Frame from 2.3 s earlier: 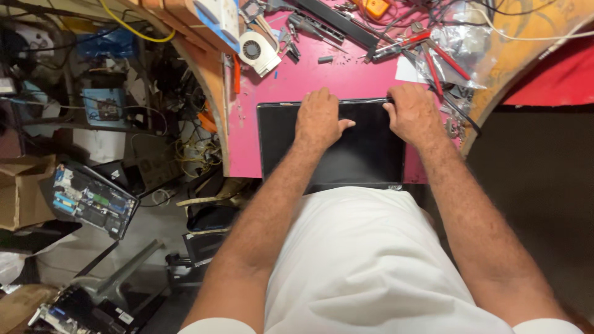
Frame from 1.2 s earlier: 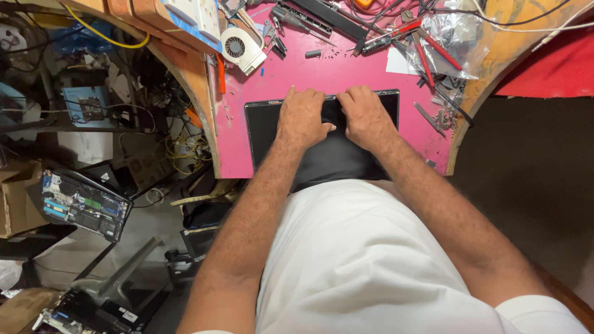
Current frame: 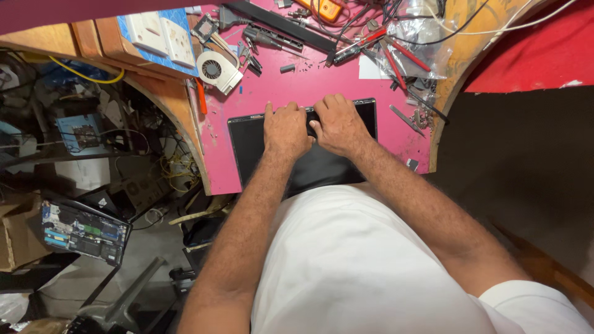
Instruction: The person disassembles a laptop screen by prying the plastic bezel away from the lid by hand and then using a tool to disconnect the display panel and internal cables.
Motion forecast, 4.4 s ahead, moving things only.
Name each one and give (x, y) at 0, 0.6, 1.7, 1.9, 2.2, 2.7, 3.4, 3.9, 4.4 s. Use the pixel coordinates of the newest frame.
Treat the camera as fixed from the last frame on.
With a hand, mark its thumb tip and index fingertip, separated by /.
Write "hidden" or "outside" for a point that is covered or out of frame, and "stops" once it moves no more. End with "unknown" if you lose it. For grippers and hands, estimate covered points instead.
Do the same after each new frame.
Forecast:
left hand: (311, 142)/(299, 115) (316, 140)/(303, 114) (322, 142)/(305, 113) (321, 142)/(304, 113) (320, 140)/(304, 112) (320, 143)/(306, 109) (318, 143)/(302, 112) (312, 131)/(300, 110) (294, 169)/(283, 141)
right hand: (313, 125)/(318, 110) (316, 115)/(319, 105) (380, 100)/(371, 96) (383, 106)/(366, 96) (385, 115)/(369, 104) (387, 111)/(375, 105) (406, 119)/(393, 113) (383, 185)/(386, 167) (377, 183)/(380, 174)

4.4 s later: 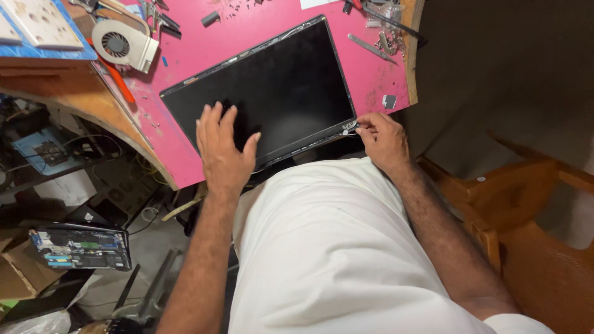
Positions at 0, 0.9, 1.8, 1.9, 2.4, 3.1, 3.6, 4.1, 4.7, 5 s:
black laptop screen assembly: (265, 99) (258, 99) (255, 100) (255, 101) (256, 101) (255, 99) stops
metal tweezers: (371, 48) (371, 48) (371, 48) (371, 48) (358, 49) (389, 73) (365, 110) (366, 112) (366, 120) (362, 123)
left hand: (257, 137)/(233, 108) (323, 150)/(328, 132) (328, 146)/(332, 136) (325, 149)/(330, 139) (325, 150)/(331, 140) (321, 146)/(328, 137) stops
right hand: (358, 129)/(359, 119) (340, 146)/(341, 140) (343, 134)/(343, 128) (343, 133)/(341, 127) (360, 49)/(359, 43) (377, 83)/(383, 78) (362, 114)/(366, 109) (361, 117)/(364, 114) (372, 121)/(378, 119) (366, 125)/(372, 122)

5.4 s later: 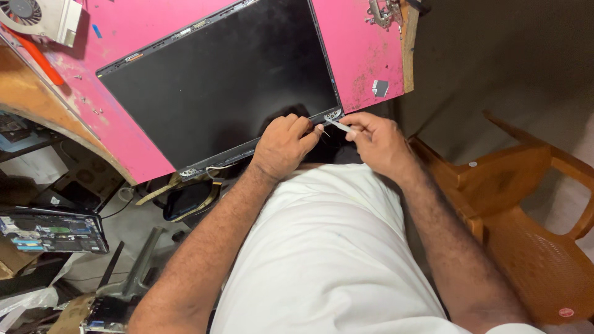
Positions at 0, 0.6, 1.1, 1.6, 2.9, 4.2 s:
metal tweezers: (347, 129) (342, 128) (337, 125) (330, 124) hidden (364, 118)
right hand: (350, 137)/(344, 126) (353, 138)/(344, 125) (343, 132)/(341, 122) (340, 139)/(334, 124) (344, 133)/(336, 122) (363, 123)/(364, 110)

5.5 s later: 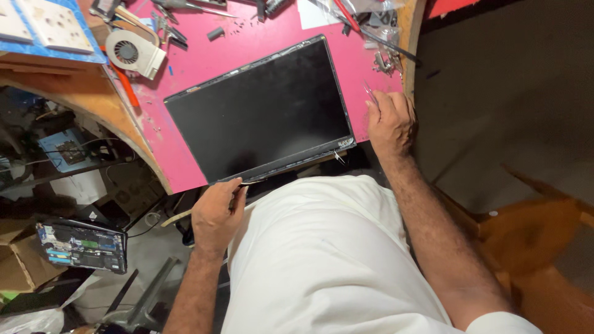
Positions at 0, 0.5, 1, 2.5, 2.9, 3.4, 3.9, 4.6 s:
black laptop screen assembly: (263, 113) (260, 113) (252, 110) (249, 107) (248, 107) (245, 109) (237, 107) (230, 103)
left hand: (244, 188)/(239, 180) (278, 111)/(258, 83) (297, 77)/(271, 52) (286, 81)/(270, 50) (285, 81)/(269, 50) (283, 81)/(263, 48) (284, 83)/(259, 47) (275, 97)/(260, 63)
right hand: (368, 103)/(375, 92) (341, 71)/(337, 53) (319, 44)/(297, 27) (313, 40)/(300, 34) (318, 32)/(303, 24) (341, 31)/(321, 23) (341, 36)/(328, 30) (352, 49)/(334, 36)

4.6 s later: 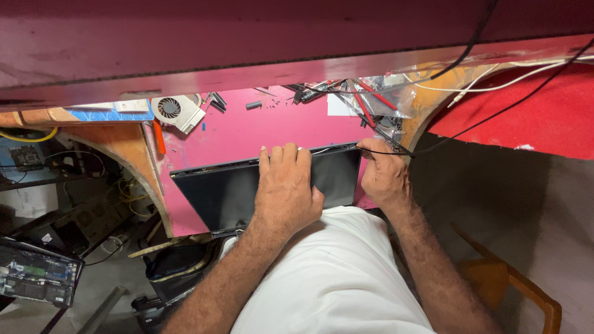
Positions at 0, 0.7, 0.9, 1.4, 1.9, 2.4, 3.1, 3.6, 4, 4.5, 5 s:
left hand: (312, 190)/(304, 161) (311, 192)/(305, 165) (310, 192)/(305, 167) (311, 196)/(305, 171) (311, 200)/(306, 167) (309, 200)/(308, 167) (312, 203)/(306, 167) (310, 198)/(306, 164) (306, 193)/(302, 162) stops
right hand: (375, 155)/(363, 144) (373, 157)/(361, 148) (376, 158)/(362, 148) (373, 158)/(373, 149) (369, 164)/(363, 148) (367, 161)/(362, 152) (368, 160)/(365, 153) (369, 157)/(363, 148) (366, 155)/(360, 147) (367, 151)/(358, 143) (365, 149)/(356, 145)

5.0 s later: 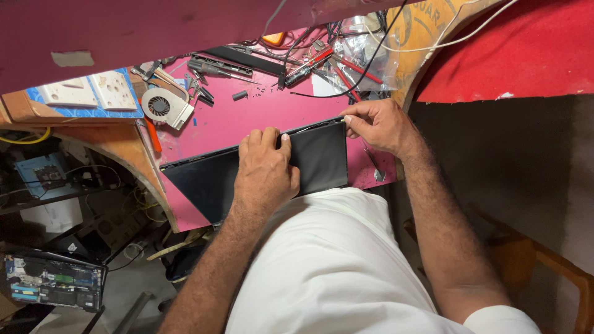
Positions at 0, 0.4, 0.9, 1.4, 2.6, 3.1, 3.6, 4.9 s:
left hand: (290, 168)/(284, 136) (293, 170)/(286, 135) (291, 170)/(284, 136) (289, 167)/(285, 137) (283, 142)/(273, 146) (273, 143)/(273, 140) (225, 143)/(224, 141) (169, 171)/(170, 162)

